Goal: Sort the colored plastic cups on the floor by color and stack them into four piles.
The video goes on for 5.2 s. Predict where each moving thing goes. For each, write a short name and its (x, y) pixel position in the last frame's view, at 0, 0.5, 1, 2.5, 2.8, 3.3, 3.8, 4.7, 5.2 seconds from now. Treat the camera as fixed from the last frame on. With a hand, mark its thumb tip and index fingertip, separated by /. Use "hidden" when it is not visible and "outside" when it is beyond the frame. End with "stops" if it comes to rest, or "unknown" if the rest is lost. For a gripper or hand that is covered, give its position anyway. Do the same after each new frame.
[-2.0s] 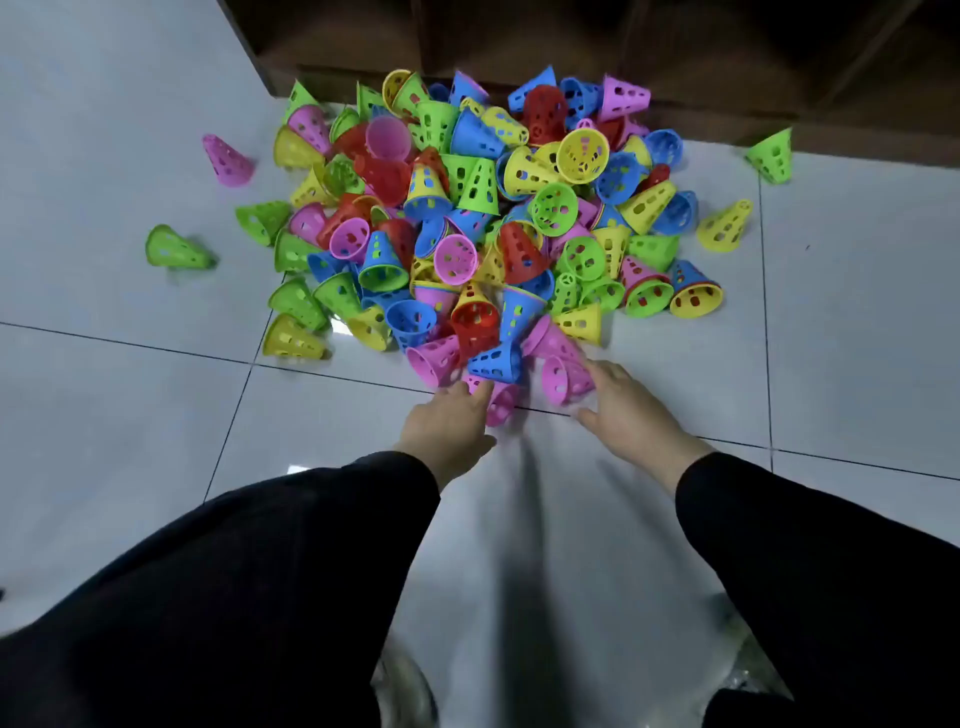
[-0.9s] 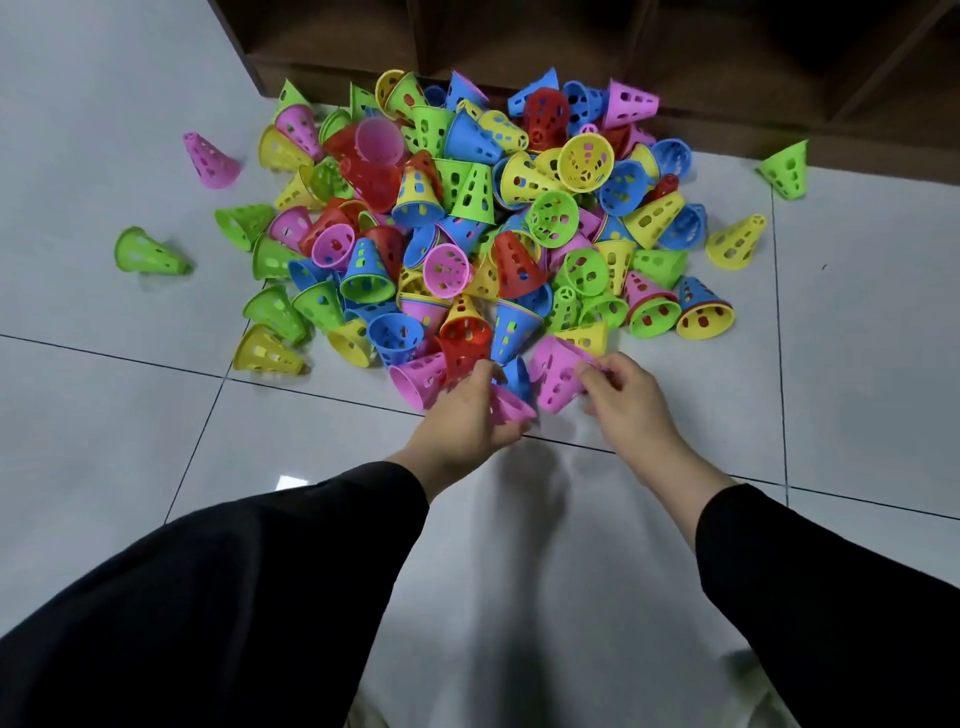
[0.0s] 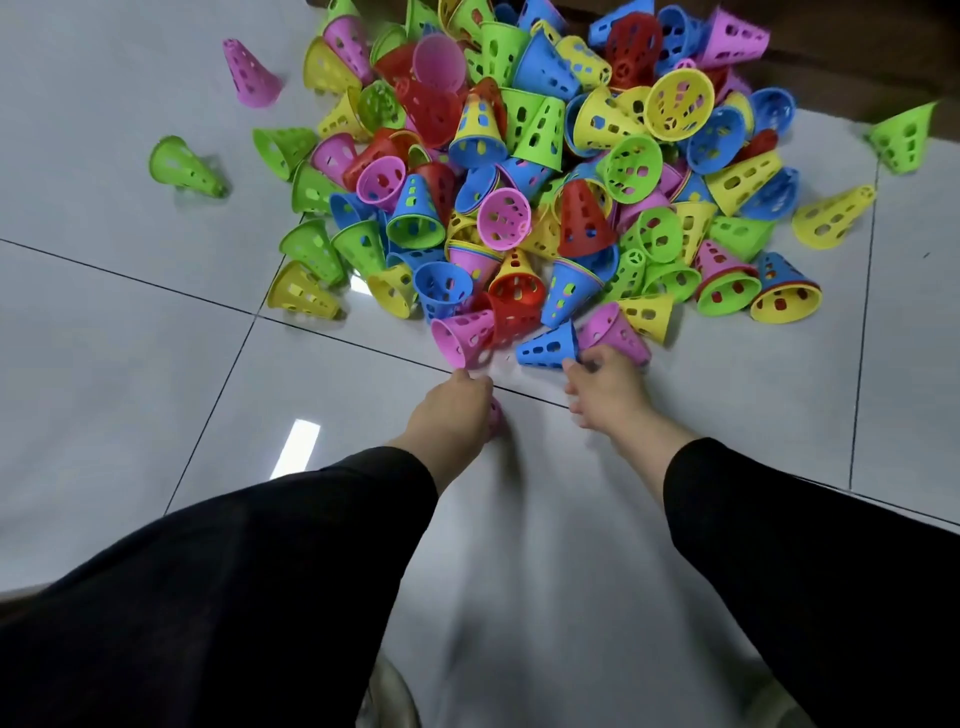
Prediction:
pink perforated cup: (463, 336) (463, 329) (446, 311) (657, 454) (661, 445) (661, 445) (661, 445) hidden hidden
blue perforated cup: (549, 347) (565, 364) (601, 389) hidden hidden hidden hidden hidden hidden
pink perforated cup: (612, 332) (612, 332) (612, 332) (612, 332) (608, 342) (563, 309) (480, 373) (530, 388) (530, 388)
yellow perforated cup: (648, 315) (648, 315) (648, 315) (648, 315) (648, 315) (638, 323) (721, 394) (625, 416) (625, 416)
left hand: (484, 421)/(478, 399) (471, 332)/(465, 359) (428, 307)/(436, 310) (614, 351)/(594, 339) (608, 328)/(590, 348) (600, 319)/(549, 282) (496, 406)/(490, 360) (508, 332)/(486, 319) (497, 311)/(497, 331)
right hand: (564, 360)/(567, 363) (566, 338)/(569, 356) (575, 377)/(606, 367) (657, 461)/(660, 439) (660, 384)/(678, 355) (666, 341)/(655, 306) (686, 414)/(726, 370) (613, 339)/(640, 322) (542, 287)/(573, 284)

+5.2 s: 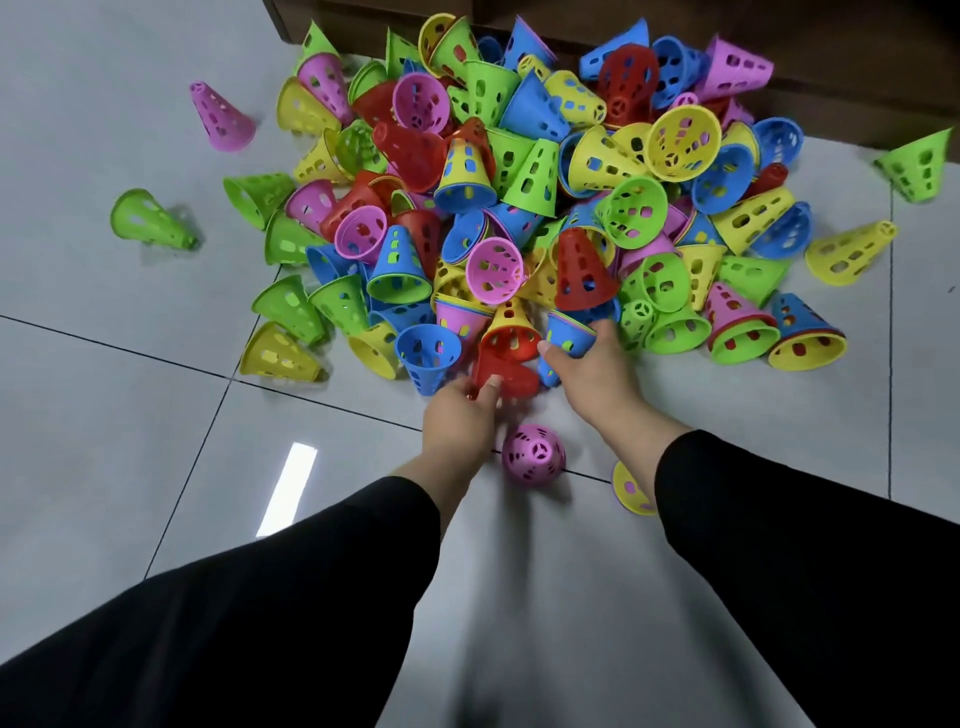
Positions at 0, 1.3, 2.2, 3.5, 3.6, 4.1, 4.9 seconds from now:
red perforated cup: (506, 375) (556, 464) (533, 451) hidden hidden hidden hidden
blue cup with nested cups: (566, 339) (676, 497) (618, 475) hidden hidden hidden hidden
blue perforated cup: (429, 356) (429, 356) (428, 358) (553, 457) stops
yellow cup with red cup nested inside: (511, 330) (511, 330) (505, 337) (632, 466) (629, 471) stops
pink cup with nested blue and yellow cups: (462, 318) (462, 318) (462, 318) (462, 318) (462, 318) (508, 341) (497, 350)
green perforated cup: (636, 323) (636, 323) (636, 323) (636, 323) (636, 323) (636, 323) (658, 360)
left hand: (493, 373)/(494, 392) (555, 486)/(550, 421) (443, 383)/(412, 371) (542, 482)/(537, 425) (554, 488)/(551, 418) (505, 398)/(522, 326) (504, 382)/(501, 316)
right hand: (541, 344)/(574, 337) (683, 535)/(672, 453) (486, 308)/(521, 331) (654, 509)/(669, 469) (649, 508)/(664, 465) (652, 373)/(658, 311) (656, 367)/(672, 324)

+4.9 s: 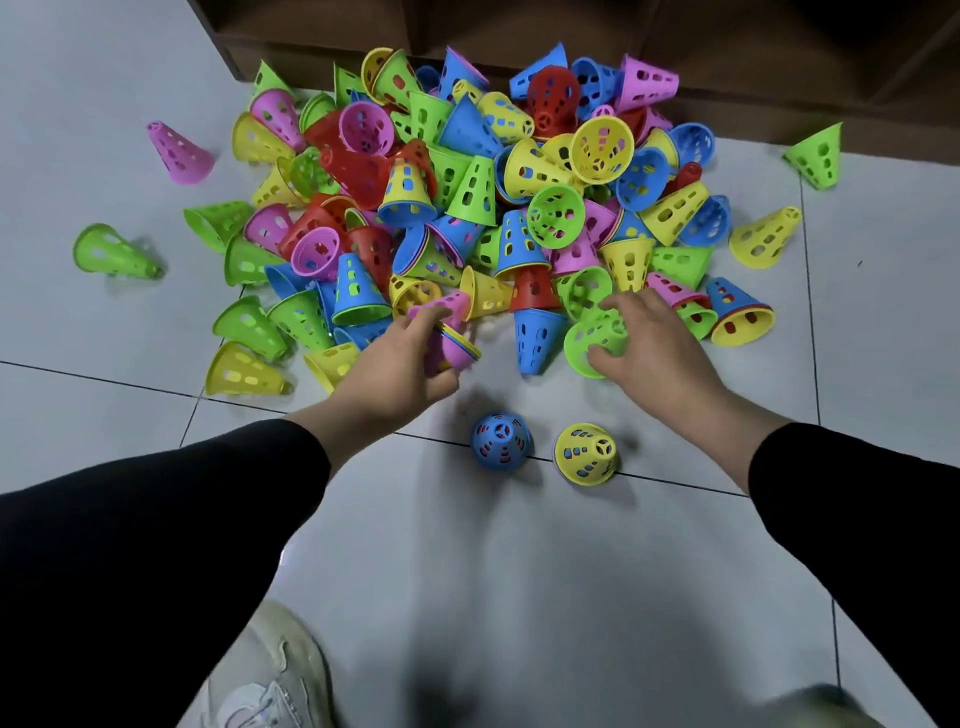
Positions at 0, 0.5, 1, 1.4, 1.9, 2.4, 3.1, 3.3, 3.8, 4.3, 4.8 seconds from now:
pink cup with nested blue and yellow cups: (450, 345) (498, 438) (506, 431) (506, 431) (506, 431) (506, 431) hidden hidden hidden hidden hidden
green perforated cup: (595, 341) (605, 446) (585, 450) (585, 450) (585, 450) (585, 450) (585, 450) hidden hidden hidden hidden
yellow perforated cup: (333, 366) (333, 366) (333, 366) (355, 371) (381, 364) (375, 396) (512, 416) (507, 424) stops
blue perforated cup: (537, 339) (537, 339) (537, 339) (531, 337) (531, 344) (573, 322) (593, 438) (587, 447) stops
blue cup with green cup nested inside: (357, 293) (357, 293) (357, 293) (357, 293) (357, 293) (357, 293) (357, 293) (357, 293) (362, 297) (378, 299) (433, 305)
green perforated cup: (586, 290) (586, 290) (586, 290) (586, 290) (586, 290) (586, 290) (586, 290) (586, 290) (561, 312) (555, 323) (589, 304)
left hand: (455, 371)/(448, 311) (497, 460)/(521, 381) (518, 414)/(497, 375) (388, 387)/(333, 333) (410, 361)/(356, 343) (395, 392)/(354, 401) (535, 440)/(503, 405) (525, 425)/(488, 391) (378, 302)/(330, 299) (405, 312)/(365, 312) (463, 332)/(427, 290)
right hand: (592, 346)/(604, 307) (611, 462)/(612, 419) (577, 434)/(594, 390) (514, 349)/(542, 307) (517, 346)/(543, 321) (566, 340)/(584, 301) (604, 458)/(613, 416) (572, 439)/(596, 401) (550, 311)/(585, 290) (536, 310)/(573, 290) (575, 306)/(584, 276)

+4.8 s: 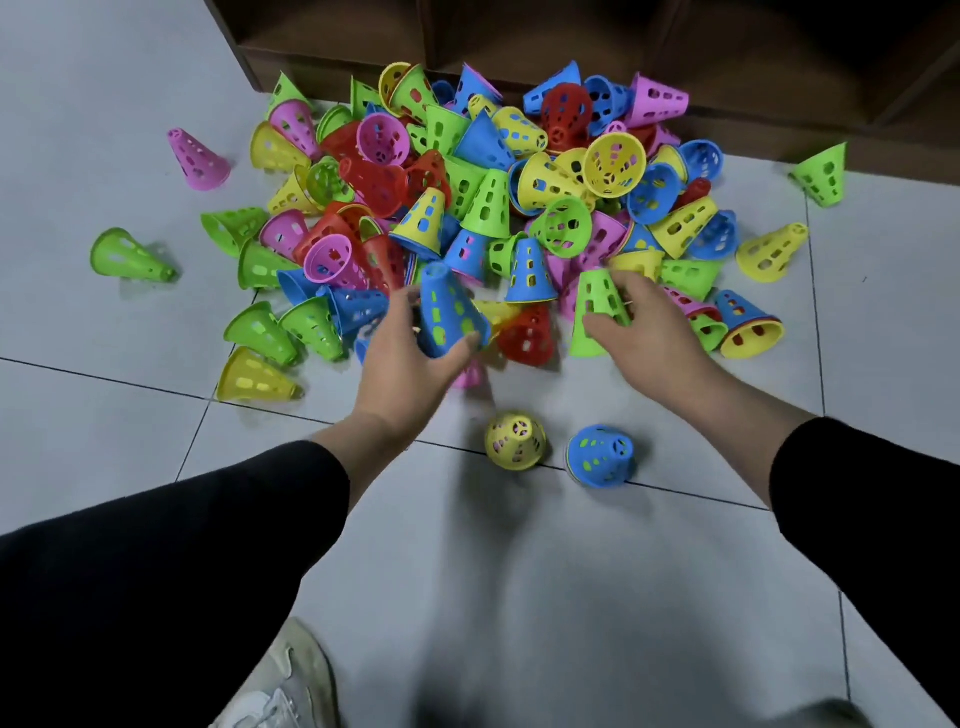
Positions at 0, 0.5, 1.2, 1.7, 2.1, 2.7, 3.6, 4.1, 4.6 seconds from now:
blue cup with green cup nested inside: (449, 312) (519, 437) (592, 394) (592, 394) (592, 394) (592, 394) hidden hidden hidden
green perforated cup: (598, 314) (607, 455) (638, 411) (638, 411) (638, 411) (638, 411) hidden hidden hidden
green perforated cup: (633, 340) (633, 340) (633, 340) (648, 348) (643, 342) (588, 311) (574, 398) stops
pink cup with nested red and green cups: (698, 318) (698, 318) (698, 318) (678, 307) (679, 318) (702, 315) (640, 417) stops
pink perforated cup: (468, 372) (468, 372) (468, 372) (468, 372) (468, 372) (468, 372) (465, 353) (463, 343) (496, 303)
red perforated cup: (526, 335) (526, 335) (526, 335) (526, 335) (526, 335) (526, 335) (526, 335) (536, 330) (619, 275)
left hand: (477, 339)/(442, 297) (526, 458)/(507, 417) (587, 325)/(567, 318) (651, 310)/(615, 304) (661, 318)/(626, 312) (609, 313)/(577, 268) (498, 332)/(466, 329) (475, 357)/(450, 341) (524, 321)/(483, 277)
right hand: (586, 315)/(594, 286) (615, 474)/(624, 435) (683, 339)/(696, 320) (673, 310)/(705, 298) (670, 332)/(687, 323) (697, 343)/(715, 304) (605, 308)/(611, 302) (506, 304)/(538, 317) (603, 266)/(610, 276)

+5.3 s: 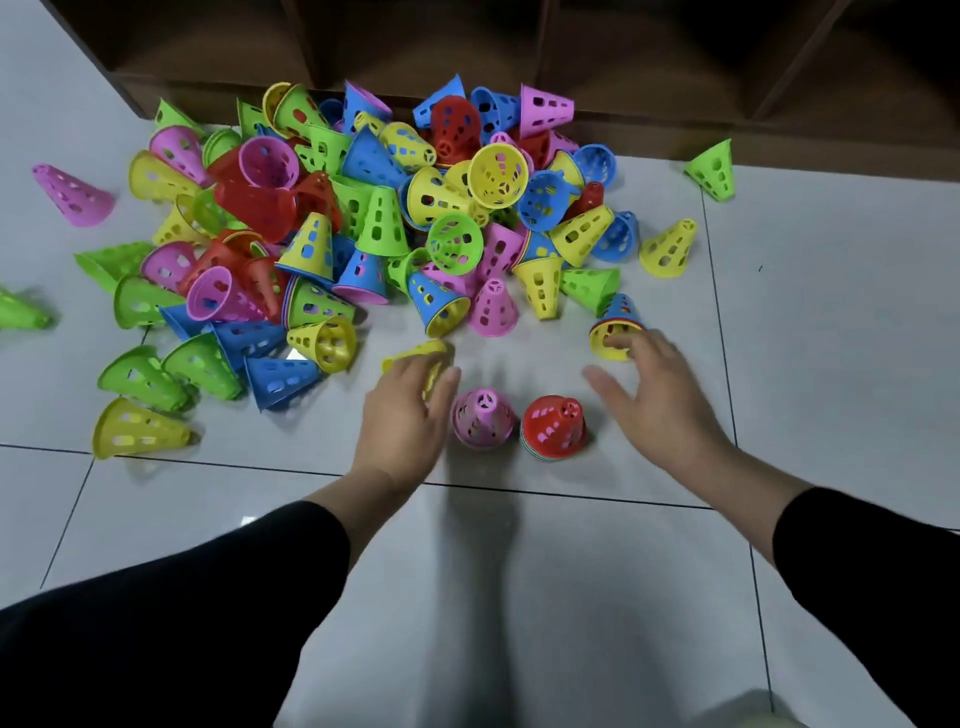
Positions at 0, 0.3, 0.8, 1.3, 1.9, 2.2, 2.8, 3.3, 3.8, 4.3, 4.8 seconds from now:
yellow perforated cup: (418, 360) (419, 352) (408, 343) (472, 393) (491, 416) (491, 416) (491, 416) (491, 416) hidden hidden hidden
blue cup with nested red and yellow cups: (617, 326) (609, 327) (606, 306) (570, 378) (556, 424) (556, 424) (556, 424) (556, 424) hidden hidden hidden
blue cup with yellow cup nested inside: (438, 303) (438, 303) (438, 303) (438, 303) (438, 303) (438, 303) (435, 320) (451, 319) (501, 415) stops
pink perforated cup: (492, 308) (492, 308) (492, 308) (492, 308) (492, 308) (492, 308) (491, 323) (591, 296) (558, 415) (562, 408) (562, 408)
green perforated cup: (454, 243) (454, 243) (454, 243) (454, 243) (454, 243) (454, 243) (454, 243) (454, 243) (454, 243) (454, 243) (415, 301)
left hand: (456, 371)/(441, 353) (423, 365)/(401, 335) (420, 364)/(385, 347) (488, 410)/(462, 362) (494, 407)/(466, 361) (417, 308)/(386, 300) (456, 311)/(442, 322) (474, 331)/(439, 304) (506, 430)/(500, 392) (418, 297)/(375, 295) (447, 309)/(420, 317)
right hand: (587, 369)/(609, 345) (608, 297)/(645, 321) (586, 310)/(598, 319) (536, 431)/(578, 360) (566, 388)/(571, 355) (524, 329)/(528, 286) (493, 321)/(489, 295) (596, 299)/(602, 260) (563, 424)/(561, 383) (577, 317)/(597, 281) (573, 317)/(597, 281)

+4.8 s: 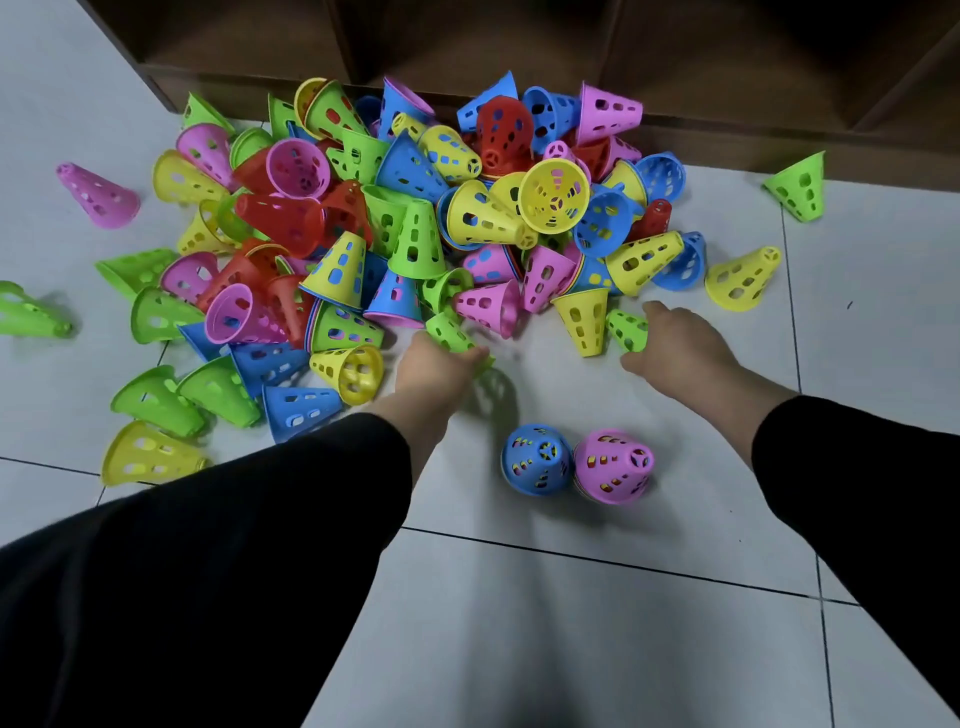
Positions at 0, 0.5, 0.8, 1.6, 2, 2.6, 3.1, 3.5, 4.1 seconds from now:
green perforated cup: (451, 335) (525, 421) (541, 460) (570, 410) (570, 410) (570, 410) (570, 410) hidden hidden
green perforated cup: (629, 330) (674, 427) (619, 463) (648, 415) (648, 415) (648, 415) (648, 415) hidden hidden
pink perforated cup: (490, 306) (490, 306) (490, 306) (490, 306) (493, 319) (518, 335) (536, 390) (605, 415) (573, 411)
yellow perforated cup: (582, 320) (582, 320) (582, 320) (582, 320) (587, 345) (657, 292) (761, 387) (646, 423) (630, 418)
left hand: (485, 343)/(454, 348) (555, 449)/(516, 393) (558, 491)/(549, 439) (479, 350)/(497, 291) (480, 334)/(490, 318) (511, 357)/(500, 336) (563, 417)/(554, 338) (601, 430)/(612, 348) (241, 426)/(255, 359)
right hand: (627, 356)/(655, 315) (640, 448)/(683, 392) (618, 489)/(630, 437) (607, 335)/(607, 280) (579, 327)/(606, 319) (658, 284)/(679, 301) (721, 417)/(712, 348) (632, 441)/(646, 371) (331, 396)/(340, 331)

